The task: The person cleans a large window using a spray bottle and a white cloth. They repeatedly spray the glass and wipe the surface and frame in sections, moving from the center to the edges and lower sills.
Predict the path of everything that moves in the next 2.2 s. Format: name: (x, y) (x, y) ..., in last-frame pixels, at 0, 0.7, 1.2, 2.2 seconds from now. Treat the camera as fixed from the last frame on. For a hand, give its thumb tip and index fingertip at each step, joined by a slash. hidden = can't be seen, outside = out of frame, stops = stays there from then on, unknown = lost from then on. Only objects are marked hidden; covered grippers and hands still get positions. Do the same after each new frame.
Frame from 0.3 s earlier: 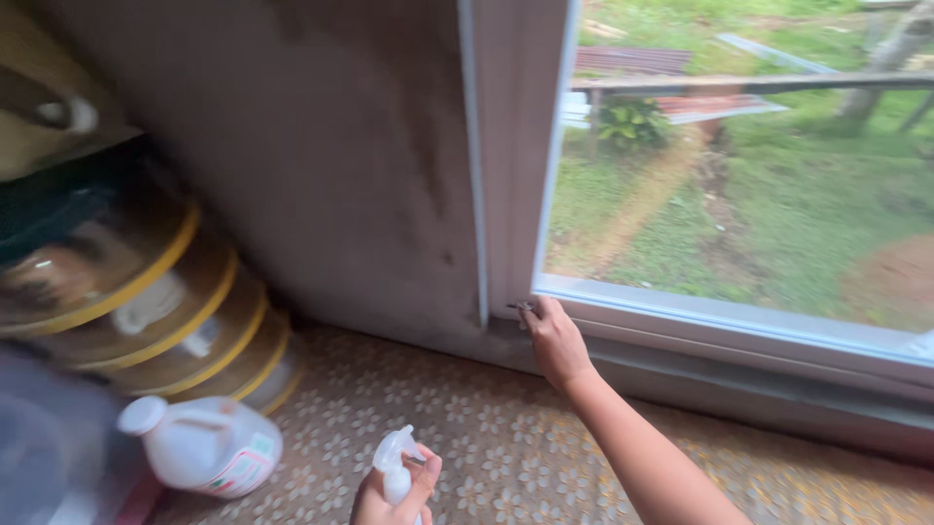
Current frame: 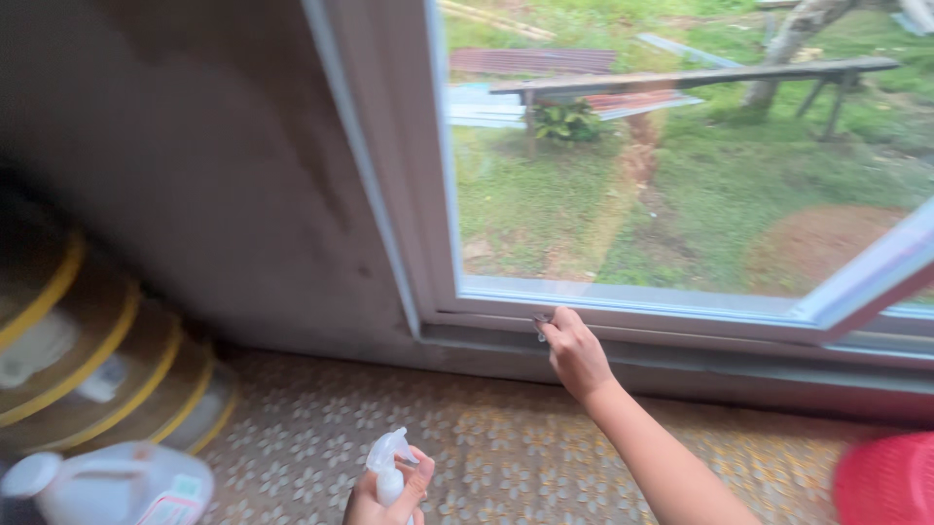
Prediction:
white spray bottle: (390, 483) (532, 453) (537, 456) outside
small soiled white cloth: (543, 325) (758, 354) (796, 357) outside
left hand: (428, 469)/(422, 468) (568, 451)/(557, 469) (576, 456)/(564, 469) outside
right hand: (554, 337)/(538, 324) (767, 367)/(753, 356) (805, 369)/(792, 358) outside

